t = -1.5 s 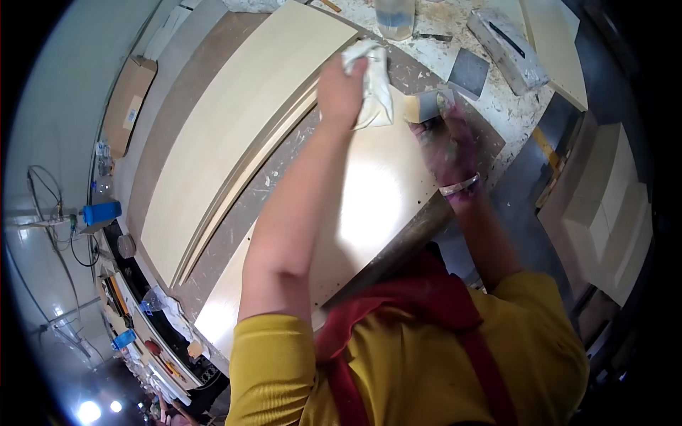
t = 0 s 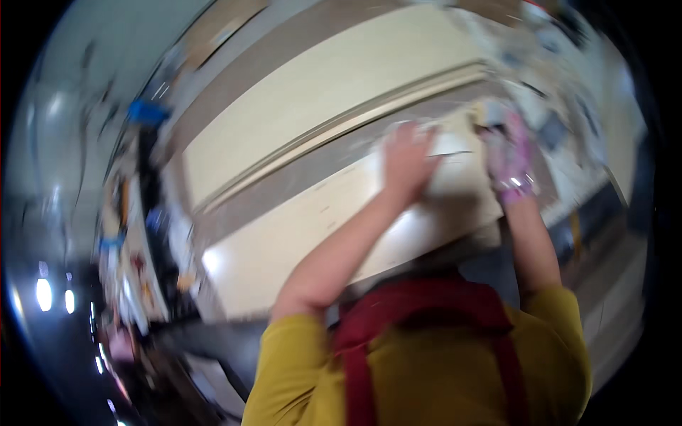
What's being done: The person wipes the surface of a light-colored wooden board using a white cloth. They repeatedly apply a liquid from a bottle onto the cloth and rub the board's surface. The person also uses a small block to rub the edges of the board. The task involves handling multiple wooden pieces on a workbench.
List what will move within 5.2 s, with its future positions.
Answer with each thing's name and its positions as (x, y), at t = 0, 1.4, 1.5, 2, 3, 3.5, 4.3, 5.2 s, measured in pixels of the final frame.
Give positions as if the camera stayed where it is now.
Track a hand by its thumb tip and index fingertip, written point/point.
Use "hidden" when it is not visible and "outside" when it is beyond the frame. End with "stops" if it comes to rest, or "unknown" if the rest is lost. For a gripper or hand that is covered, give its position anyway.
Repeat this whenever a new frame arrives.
white cloth: (421, 144) (222, 310) (238, 303) (296, 275) (336, 153) (224, 221) (307, 159) (335, 219)
small gray and yellow sponge block: (489, 113) (495, 95) (497, 92) (520, 116) (550, 149) (463, 55) (491, 62) (553, 101)
light wooden board: (320, 91) (320, 91) (320, 91) (320, 91) (320, 91) (320, 91) (318, 98) (314, 139)
left hand: (433, 160)/(429, 131) (219, 307)/(207, 302) (252, 308)/(233, 298) (317, 294)/(303, 273) (316, 126)/(328, 124) (205, 194)/(221, 194) (303, 133)/(306, 137) (299, 195)/(315, 185)
right hand: (490, 121)/(495, 103) (513, 93)/(516, 86) (511, 91)/(512, 88) (539, 116)/(529, 106) (568, 151)/(558, 132) (474, 39)/(467, 40) (504, 48)/(495, 48) (564, 87)/(545, 82)

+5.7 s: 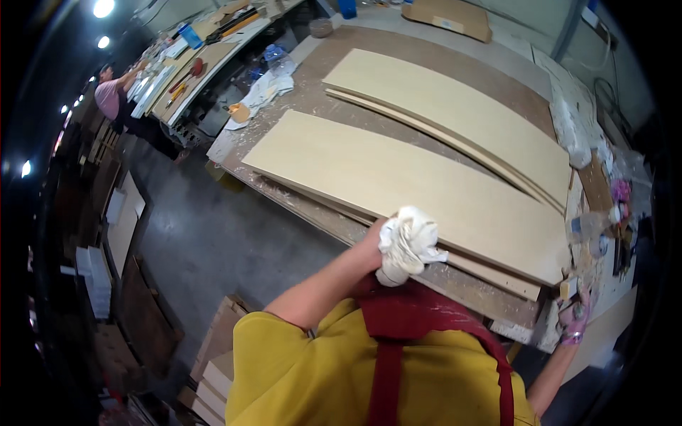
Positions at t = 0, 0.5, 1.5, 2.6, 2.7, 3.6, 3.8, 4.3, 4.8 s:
white cloth: (408, 244) (404, 174) (507, 209) (508, 210) (509, 210) (510, 208) (509, 207) (508, 203) (500, 193)
small gray and yellow sponge block: (569, 288) (575, 277) (570, 216) (573, 208) (569, 206) (570, 222) (563, 249) (566, 297) (547, 305)
light wooden board: (416, 192) (453, 212) (481, 228) (482, 227) stops
left hand: (412, 221)/(423, 226) (406, 182)/(403, 160) (501, 223)/(513, 202) (503, 222)/(513, 202) (503, 222)/(514, 202) (503, 219)/(515, 200) (504, 218)/(514, 199) (500, 209)/(512, 192) (496, 199)/(505, 182)
right hand: (584, 285)/(579, 274) (586, 274)/(587, 269) (569, 216)/(574, 207) (571, 208)/(576, 204) (567, 208)/(572, 204) (569, 224)/(574, 213) (561, 251)/(567, 237) (563, 302)/(573, 289) (540, 304)/(554, 304)

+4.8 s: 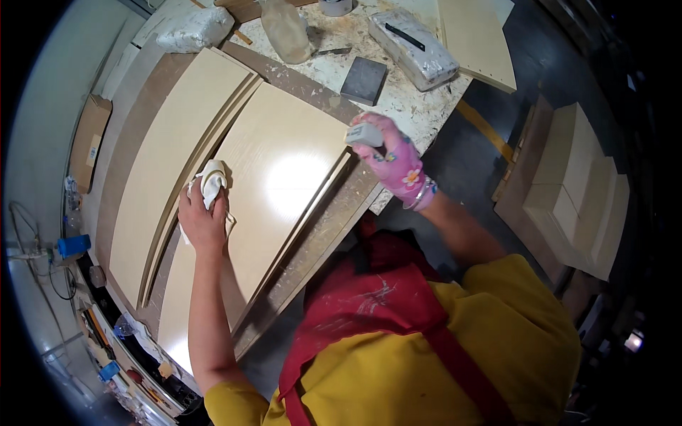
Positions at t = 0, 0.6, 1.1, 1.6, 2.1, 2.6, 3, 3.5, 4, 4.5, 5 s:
white cloth: (211, 186) (212, 185) (216, 183) (177, 213) (162, 292) (162, 292) (161, 320) (192, 403) (178, 392) stops
small gray and yellow sponge block: (363, 135) (330, 187) (324, 204) (341, 170) (289, 255) (237, 336) (251, 314) (178, 356) (164, 365) (153, 365) (157, 370)
light wooden board: (245, 208) (247, 209) (248, 217) (241, 237) (237, 245) (224, 261) (199, 299) stops
left hand: (218, 193)/(200, 180) (220, 189)/(201, 177) (219, 189)/(203, 175) (176, 222)/(166, 204) (165, 300)/(155, 291) (165, 298)/(155, 289) (166, 326)/(154, 316) (180, 399)/(178, 395) (163, 377)/(168, 378) (164, 378)/(167, 377) (165, 386)/(170, 387)
right hand: (358, 146)/(366, 122) (324, 190)/(323, 181) (318, 214)/(318, 193) (331, 182)/(341, 160) (280, 268)/(285, 247) (242, 339)/(231, 328) (258, 317)/(247, 300) (170, 351)/(168, 348) (157, 361)/(159, 360) (155, 369)/(147, 359) (160, 374)/(151, 365)

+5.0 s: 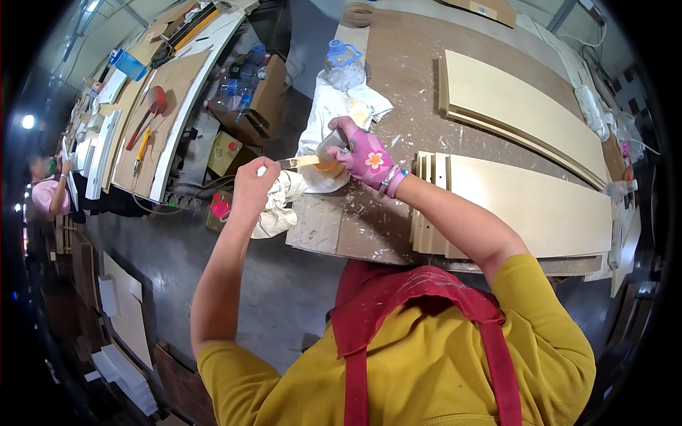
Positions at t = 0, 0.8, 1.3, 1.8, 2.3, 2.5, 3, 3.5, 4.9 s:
white cloth: (279, 207) (295, 213) (296, 207) (296, 206) (300, 210) (301, 205) (303, 198) (547, 174) (557, 190)
small gray and yellow sponge block: (331, 145) (330, 138) (341, 145) (343, 142) (333, 141) (340, 133) (437, 169) (590, 276) (610, 200)
light wooden board: (538, 208) (538, 208) (538, 208) (538, 208) (538, 208) (538, 208) (538, 208) (538, 208) (558, 216)
small brush: (299, 162) (310, 165) (314, 161) (315, 161) (318, 167) (321, 166) hidden hidden hidden
left hand: (277, 165)/(277, 175) (298, 170)/(295, 174) (299, 169)/(295, 171) (300, 166)/(297, 169) (309, 170)/(305, 174) (308, 169)/(304, 172) (308, 150)/(313, 154) (557, 166)/(552, 158) (559, 189)/(560, 178)
right hand: (330, 153)/(332, 128) (325, 140)/(330, 124) (342, 138)/(343, 128) (349, 128)/(346, 123) (331, 134)/(332, 124) (353, 120)/(342, 123) (459, 161)/(439, 156) (594, 282)/(595, 274) (610, 199)/(613, 189)

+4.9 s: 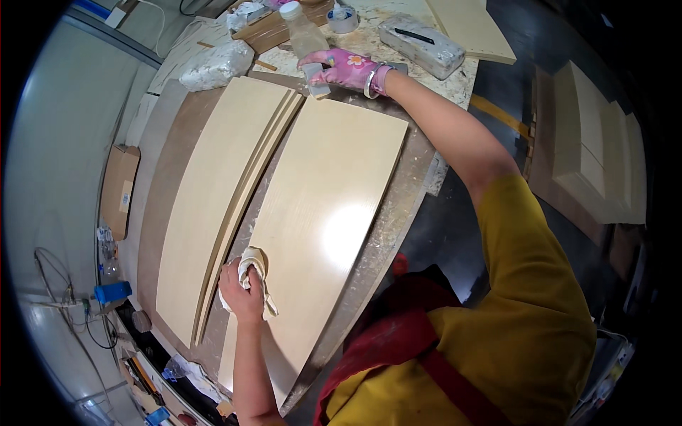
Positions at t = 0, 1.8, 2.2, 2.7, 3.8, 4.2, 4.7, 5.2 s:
white cloth: (253, 275) (251, 273) (252, 271) (247, 276) (229, 370) (229, 369) (269, 382) (305, 367)
small gray and yellow sponge block: (315, 80) (403, 157) (370, 242) (319, 359) (297, 394) outside (207, 361) (268, 424)
light wooden board: (309, 229) (313, 236) (311, 242) (298, 273) (279, 344) (272, 346) (244, 377) (244, 377)
left hand: (252, 270)/(241, 259) (246, 266)/(239, 259) (248, 263)/(239, 256) (237, 266)/(227, 254) (238, 369)/(216, 350) (238, 368)/(216, 350) (264, 379)/(247, 367) (281, 349)/(269, 343)
right hand: (313, 82)/(298, 68) (396, 166)/(401, 140) (365, 257)/(366, 232) (322, 357)/(313, 347) (293, 395)/(294, 390) outside/(276, 423) (206, 369)/(196, 352) (273, 422)/outside

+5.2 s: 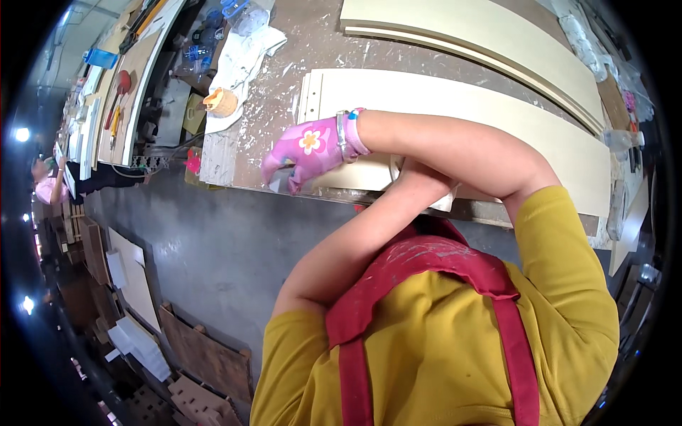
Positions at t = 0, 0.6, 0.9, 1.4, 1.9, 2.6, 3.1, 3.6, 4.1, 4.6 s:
white cloth: (439, 196) (414, 159) (387, 141) (382, 146) (381, 148) (379, 144) (375, 146) (396, 150) (443, 145) (469, 153)
small gray and yellow sponge block: (283, 181) (304, 69) (346, 20) (329, 47) (332, 41) (381, 45) (337, 47) (473, 61) (540, 88) (463, 57)
left hand: (466, 161)/(460, 141) (476, 164)/(473, 140) (447, 155)/(446, 129) (440, 152)/(441, 130) (439, 155)/(439, 134) (436, 154)/(442, 130) (435, 154)/(437, 129) (432, 159)/(437, 132) (464, 151)/(464, 125) (495, 159)/(499, 138)
right hand: (300, 187)/(272, 181) (316, 71)/(287, 65) (337, 30)/(340, 16) (332, 56)/(332, 39) (325, 53)/(335, 34) (367, 52)/(381, 39) (339, 55)/(347, 42) (461, 68)/(474, 59) (534, 87)/(542, 84) (462, 64)/(467, 54)

